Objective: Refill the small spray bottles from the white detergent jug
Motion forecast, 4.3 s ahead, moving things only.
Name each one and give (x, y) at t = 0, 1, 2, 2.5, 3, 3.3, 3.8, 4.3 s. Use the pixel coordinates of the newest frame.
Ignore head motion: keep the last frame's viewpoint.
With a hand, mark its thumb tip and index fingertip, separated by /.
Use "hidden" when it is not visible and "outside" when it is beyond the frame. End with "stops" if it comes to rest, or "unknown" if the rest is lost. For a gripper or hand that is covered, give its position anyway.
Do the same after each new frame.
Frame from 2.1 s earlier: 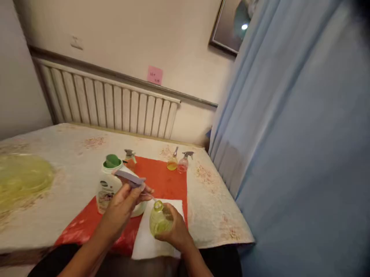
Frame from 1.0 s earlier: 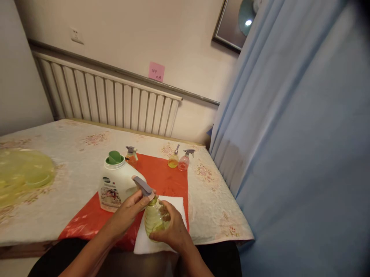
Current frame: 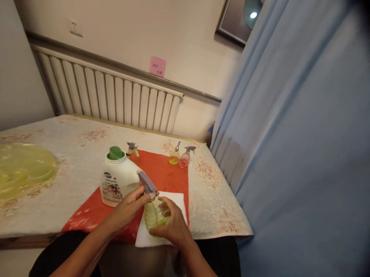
ribbed pale yellow bottle: (156, 216) (157, 221) (158, 224) (157, 224) (157, 227) (157, 229) (158, 229) (160, 226)
gray spray head with pink trigger: (148, 183) (156, 182) (163, 183) (161, 185) (161, 186) (157, 185) (157, 184) (160, 182)
left hand: (153, 195)/(157, 190) (158, 191)/(157, 187) (160, 189)/(161, 189) (161, 191)/(161, 188) (162, 192)/(162, 189) (160, 192)/(160, 192) (160, 192)/(161, 192) (165, 191)/(166, 190)
right hand: (150, 234)/(159, 198) (152, 231)/(159, 204) (155, 231)/(159, 206) (155, 232)/(159, 207) (156, 232)/(159, 208) (159, 234)/(156, 213) (161, 233)/(157, 215) (161, 232)/(159, 210)

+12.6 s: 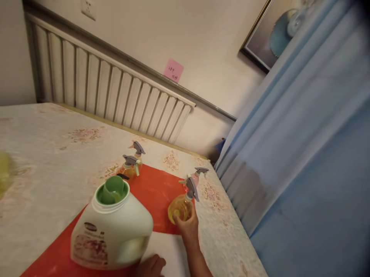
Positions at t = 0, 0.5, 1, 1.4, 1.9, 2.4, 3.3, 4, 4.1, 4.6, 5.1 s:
round yellow bottle: (180, 209) (187, 267) (185, 273) (187, 275) outside outside outside outside outside outside (190, 276)
gray spray head with pale green trigger: (192, 189) (198, 231) (189, 235) (189, 237) (190, 237) (200, 249) (198, 247) (197, 246) (195, 246) (198, 246) (199, 249)
right hand: (177, 213)/(187, 198) outside/(195, 246) outside/(193, 252) outside/(194, 254) outside/(194, 254) outside/(196, 255) outside/(195, 255) outside/(195, 254) outside/(195, 253) outside/(195, 253) outside/(195, 252)

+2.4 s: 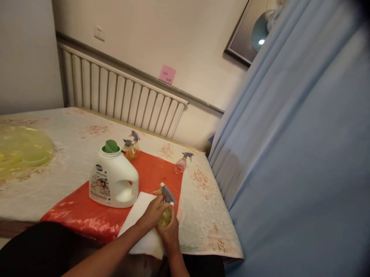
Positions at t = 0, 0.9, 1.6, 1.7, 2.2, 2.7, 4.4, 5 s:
gray spray head with pale green trigger: (168, 195) (168, 195) (167, 194) (166, 194) (168, 194) (167, 195) (161, 176) hidden
left hand: (168, 204)/(168, 204) (170, 204)/(170, 201) (168, 204)/(169, 200) (168, 205)/(169, 200) (168, 204)/(170, 202) (167, 204)/(170, 202) (169, 187)/(168, 188) unknown

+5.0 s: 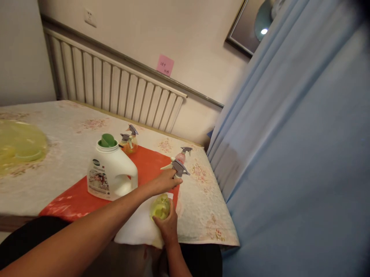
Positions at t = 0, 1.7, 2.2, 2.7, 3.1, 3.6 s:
round yellow bottle: (161, 208) (162, 202) (153, 163) (134, 145) (126, 141) (124, 140)
gray spray head with pale green trigger: hidden (129, 217) (134, 202) (137, 191) stops
right hand: (157, 217)/(168, 197) (160, 206)/(168, 191) (150, 171)/(157, 153) (136, 155)/(133, 135) (132, 148)/(125, 130) (134, 146)/(122, 129)

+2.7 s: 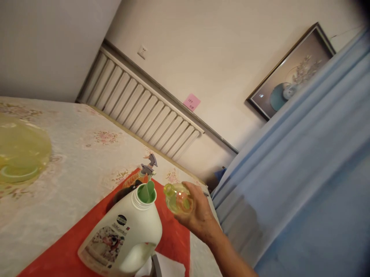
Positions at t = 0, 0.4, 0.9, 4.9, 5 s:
round yellow bottle: (180, 199) (175, 193) (173, 191) (198, 263) (196, 276)
gray spray head with pale green trigger: (156, 266) (156, 266) (156, 265) hidden outside
left hand: (158, 248)/(164, 247) (156, 212)/(160, 212) (156, 236)/(162, 235) unknown
right hand: (180, 214)/(181, 185) (180, 205)/(177, 178) (183, 203)/(175, 176) outside/(199, 242) outside/(198, 252)

